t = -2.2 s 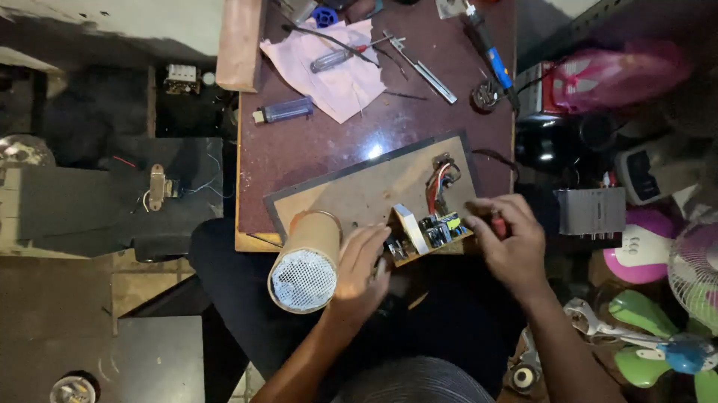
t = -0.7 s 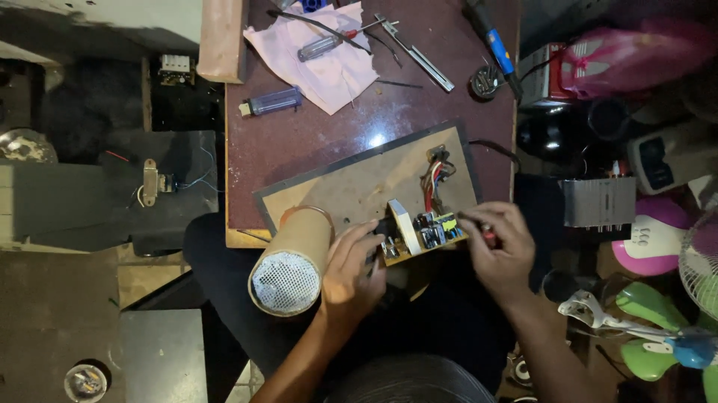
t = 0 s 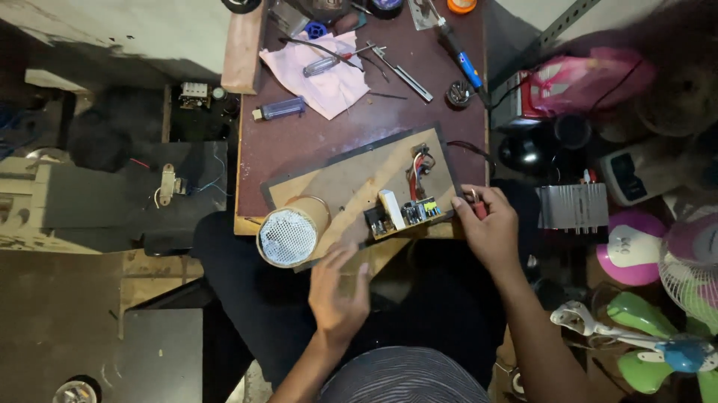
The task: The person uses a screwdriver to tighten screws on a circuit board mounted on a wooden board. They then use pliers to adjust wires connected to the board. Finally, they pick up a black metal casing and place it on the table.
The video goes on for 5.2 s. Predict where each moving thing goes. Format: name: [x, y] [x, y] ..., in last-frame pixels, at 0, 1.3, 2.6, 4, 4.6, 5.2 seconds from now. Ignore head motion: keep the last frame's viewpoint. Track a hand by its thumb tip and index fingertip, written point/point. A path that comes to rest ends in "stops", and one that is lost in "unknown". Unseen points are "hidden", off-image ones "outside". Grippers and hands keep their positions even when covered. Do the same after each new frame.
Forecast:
wooden speaker panel with circuit board and cardboard tube: [361, 198] [373, 209] [372, 146] [362, 143] [366, 146] [373, 150]
small red-handled screwdriver: [479, 207] [493, 181] [505, 136] [386, 170] [387, 172] [394, 179]
left hand: [364, 265]/[354, 248] [311, 274]/[296, 265] [363, 171]/[356, 76] [359, 160]/[353, 76] [362, 167]/[351, 75] [372, 176]/[356, 81]
right hand: [457, 200]/[461, 187] [477, 185]/[478, 185] [508, 114]/[483, 112] [373, 166]/[376, 153] [376, 166]/[375, 158] [372, 175]/[383, 164]

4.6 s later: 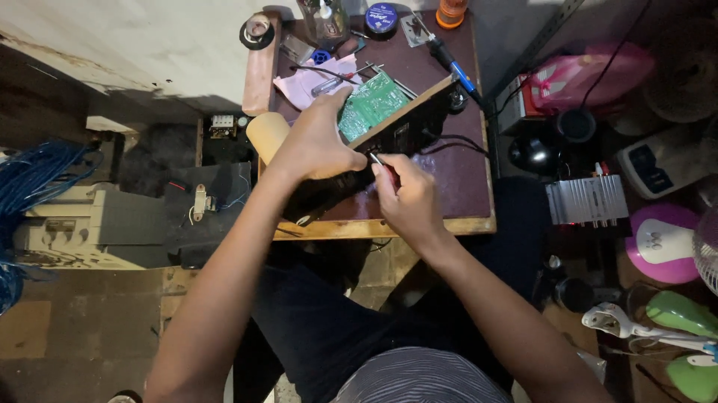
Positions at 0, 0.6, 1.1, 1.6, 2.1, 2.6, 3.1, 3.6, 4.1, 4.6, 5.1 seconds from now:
small red-handled screwdriver: [386, 170] [393, 177] [392, 175] [483, 104] [471, 87] [472, 85] [473, 85] [484, 75] [451, 121] [409, 147] [409, 146]
left hand: [362, 166]/[349, 89] [371, 173]/[352, 93] [367, 171]/[352, 91] [359, 154]/[345, 83] [356, 153]/[345, 89] [351, 154]/[342, 90] [352, 154]/[340, 92] [353, 157]/[342, 92] [351, 152]/[343, 88] stops
right hand: [375, 165]/[374, 158] [373, 174]/[383, 164] [379, 167]/[380, 159] [465, 108]/[466, 106] [459, 93]/[463, 96] [461, 92]/[467, 98] [462, 93]/[465, 96] [469, 81]/[470, 89] [423, 129]/[425, 126] [382, 141]/[380, 138] [380, 139]/[379, 133]

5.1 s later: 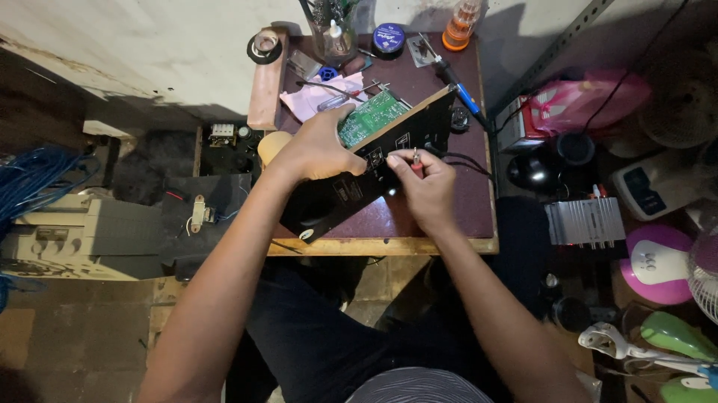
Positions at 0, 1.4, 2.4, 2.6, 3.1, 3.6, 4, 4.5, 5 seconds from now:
wooden speaker panel with circuit board and cardboard tube: [368, 159] [370, 158] [370, 160] [370, 159] [378, 164] [389, 188] [391, 193] stops
small red-handled screwdriver: [417, 167] [410, 173] [408, 184] [408, 183] [414, 190] [418, 205] [421, 211] [419, 205] [416, 203]
left hand: [363, 170]/[354, 107] [364, 175]/[356, 108] [365, 172]/[357, 111] [364, 176]/[358, 114] [373, 183]/[360, 111] [388, 209]/[375, 125] stops
right hand: [389, 159]/[388, 153] [385, 170]/[392, 168] [397, 179]/[390, 160] [396, 179]/[390, 160] [399, 182]/[406, 177] [418, 198]/[408, 212] [423, 185]/[407, 205] [408, 200]/[413, 196] [416, 191]/[411, 197]

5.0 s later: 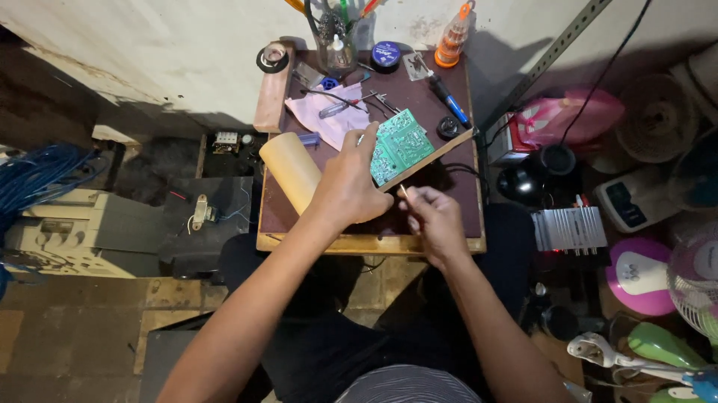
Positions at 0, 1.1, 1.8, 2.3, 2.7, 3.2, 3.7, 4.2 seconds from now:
wooden speaker panel with circuit board and cardboard tube: [386, 185] [385, 185] [386, 185] [385, 183] [385, 183] [384, 178] [382, 178] [378, 171]

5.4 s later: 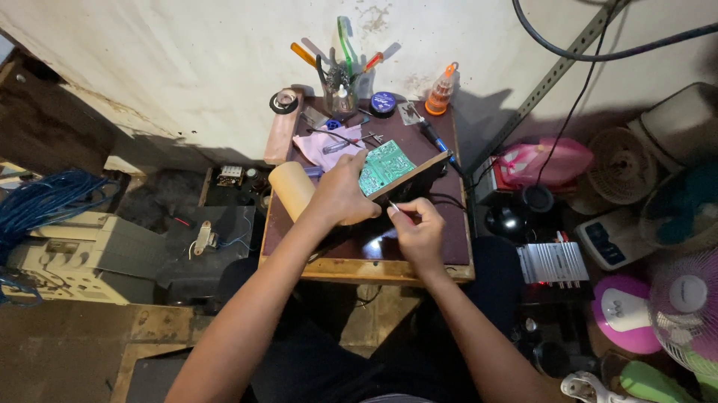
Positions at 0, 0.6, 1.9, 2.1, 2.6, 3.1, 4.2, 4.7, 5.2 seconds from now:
small red-handled screwdriver: [403, 216] [401, 220] [392, 224] [389, 223] [387, 222] [388, 219] stops
left hand: [375, 216]/[364, 154] [375, 215]/[364, 155] [374, 215]/[361, 152] [374, 215]/[361, 151] [381, 211]/[363, 152] [384, 189]/[362, 152] stops
right hand: [392, 208]/[397, 206] [389, 210]/[389, 205] [383, 220]/[383, 212] [380, 219]/[382, 210] [379, 217]/[379, 213] [377, 217]/[380, 211] [380, 214]/[384, 205] stops

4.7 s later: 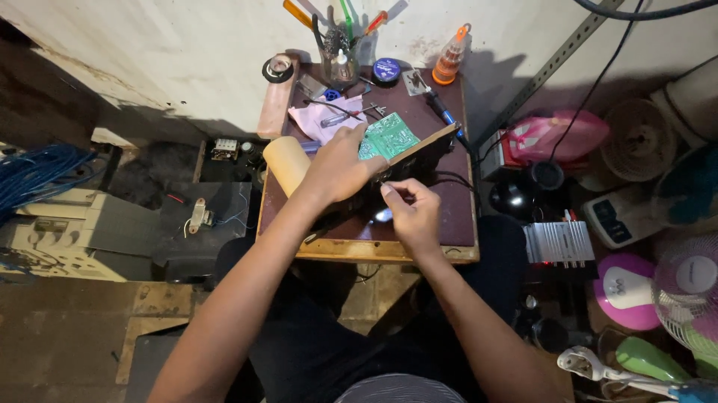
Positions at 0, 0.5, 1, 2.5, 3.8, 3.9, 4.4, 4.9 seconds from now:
right hand: [383, 189]/[382, 186] [384, 192]/[385, 184] [384, 193]/[386, 185] [381, 195]/[383, 187] [395, 191]/[398, 180] stops

